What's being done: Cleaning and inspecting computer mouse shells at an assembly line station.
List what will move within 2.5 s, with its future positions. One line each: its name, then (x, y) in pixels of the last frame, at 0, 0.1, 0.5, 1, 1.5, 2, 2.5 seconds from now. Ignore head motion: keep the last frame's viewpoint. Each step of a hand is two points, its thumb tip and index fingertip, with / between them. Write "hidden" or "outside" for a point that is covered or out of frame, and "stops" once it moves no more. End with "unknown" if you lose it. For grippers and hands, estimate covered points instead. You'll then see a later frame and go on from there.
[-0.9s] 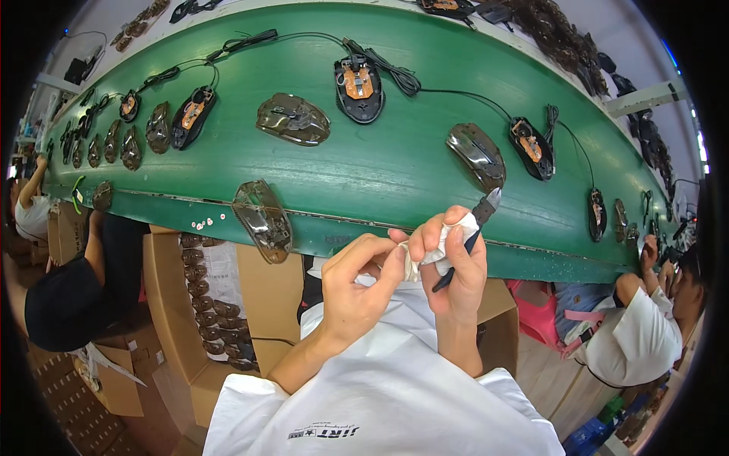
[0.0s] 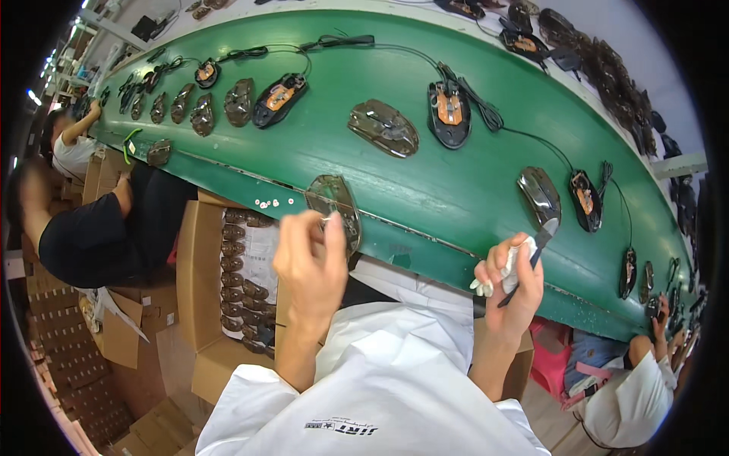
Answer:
translucent brown mouse shell: (336, 212) (336, 212) (350, 200) (382, 253) (370, 267) (367, 263) (356, 258)
dark-handled cutting pliers: (538, 247) (523, 240) (488, 247) (429, 263) (401, 258) (377, 256) hidden
crumpled white cloth: (507, 268) (492, 263) (472, 265) (438, 257) (437, 253) (442, 252) (454, 264)
left hand: (341, 225)/(331, 221) (320, 212)/(296, 200) (367, 220)/(335, 184) (380, 246)/(393, 223) (342, 233)/(399, 239) (329, 235)/(382, 226) (314, 248)/(370, 228)
right hand: (521, 249)/(515, 236) (508, 247)/(501, 233) (461, 271)/(463, 248) (427, 281)/(426, 251) (429, 265)/(420, 239) (417, 260)/(408, 233) (410, 265)/(401, 237)

